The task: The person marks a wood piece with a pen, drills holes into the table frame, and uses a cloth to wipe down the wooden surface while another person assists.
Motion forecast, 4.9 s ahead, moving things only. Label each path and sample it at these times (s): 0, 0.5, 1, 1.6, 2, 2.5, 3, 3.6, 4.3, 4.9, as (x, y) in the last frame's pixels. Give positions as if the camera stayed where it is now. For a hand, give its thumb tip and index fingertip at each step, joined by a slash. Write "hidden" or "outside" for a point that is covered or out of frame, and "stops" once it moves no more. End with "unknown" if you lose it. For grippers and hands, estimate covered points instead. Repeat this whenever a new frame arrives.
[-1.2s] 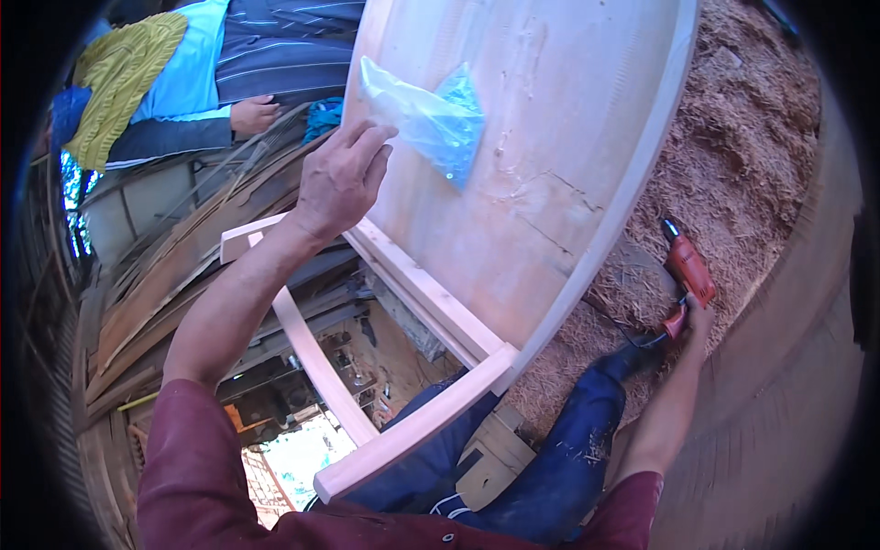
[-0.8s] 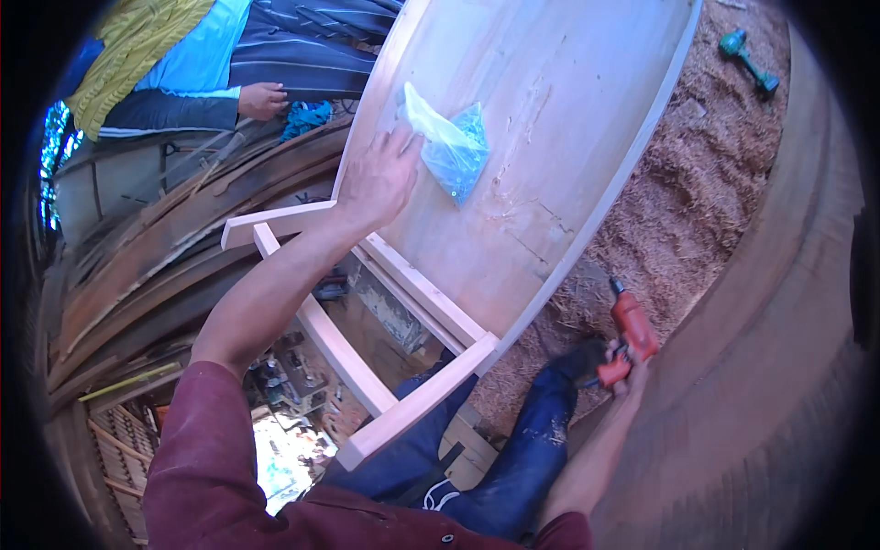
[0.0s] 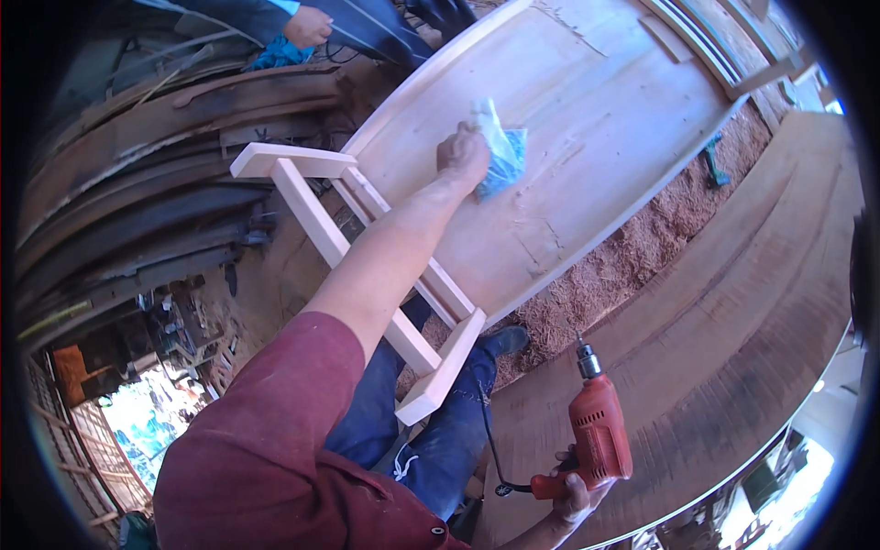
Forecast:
red electric drill: (597, 433) (592, 390) (589, 230) stops
wooden table leg frame: (344, 261) (344, 261) (344, 261) (349, 251) (377, 241) (368, 249) (370, 253) (364, 246) (361, 244) (360, 237)
left hand: (470, 145)/(467, 149) (481, 149)/(481, 147) (204, 151)/(216, 144) (250, 117)/(261, 120) (243, 124)/(255, 125) (237, 131)/(249, 129) (243, 120)/(252, 122) (245, 128)/(259, 129) (242, 130)/(255, 129) (254, 122)/(264, 119)
right hand: (577, 471)/(606, 434) (567, 442)/(621, 407) (594, 265)/(599, 244) (561, 318)/(598, 295) (453, 360)/(460, 347) (443, 372)/(455, 354) (454, 386)/(475, 356) (457, 386)/(480, 360) (459, 389)/(483, 355) (463, 379)/(504, 352)

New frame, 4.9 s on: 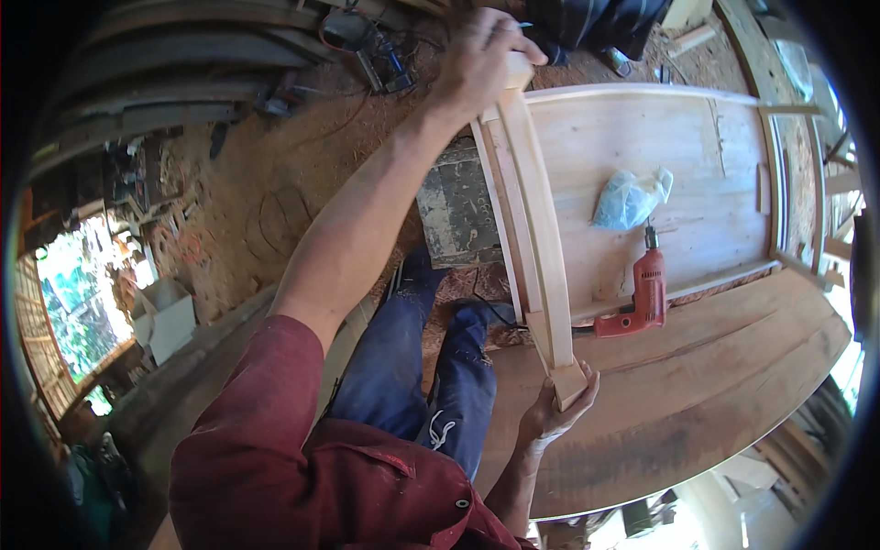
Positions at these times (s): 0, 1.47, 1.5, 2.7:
wooden table leg frame: (542, 227) (575, 271) (575, 271) (533, 231)
left hand: (517, 27)/(519, 30) (452, 111)/(447, 120) (452, 115)/(446, 124) (460, 182)/(468, 177)
right hand: (553, 379)/(597, 373) (560, 392)/(591, 397) (559, 392)/(590, 398) (616, 355)/(625, 329)

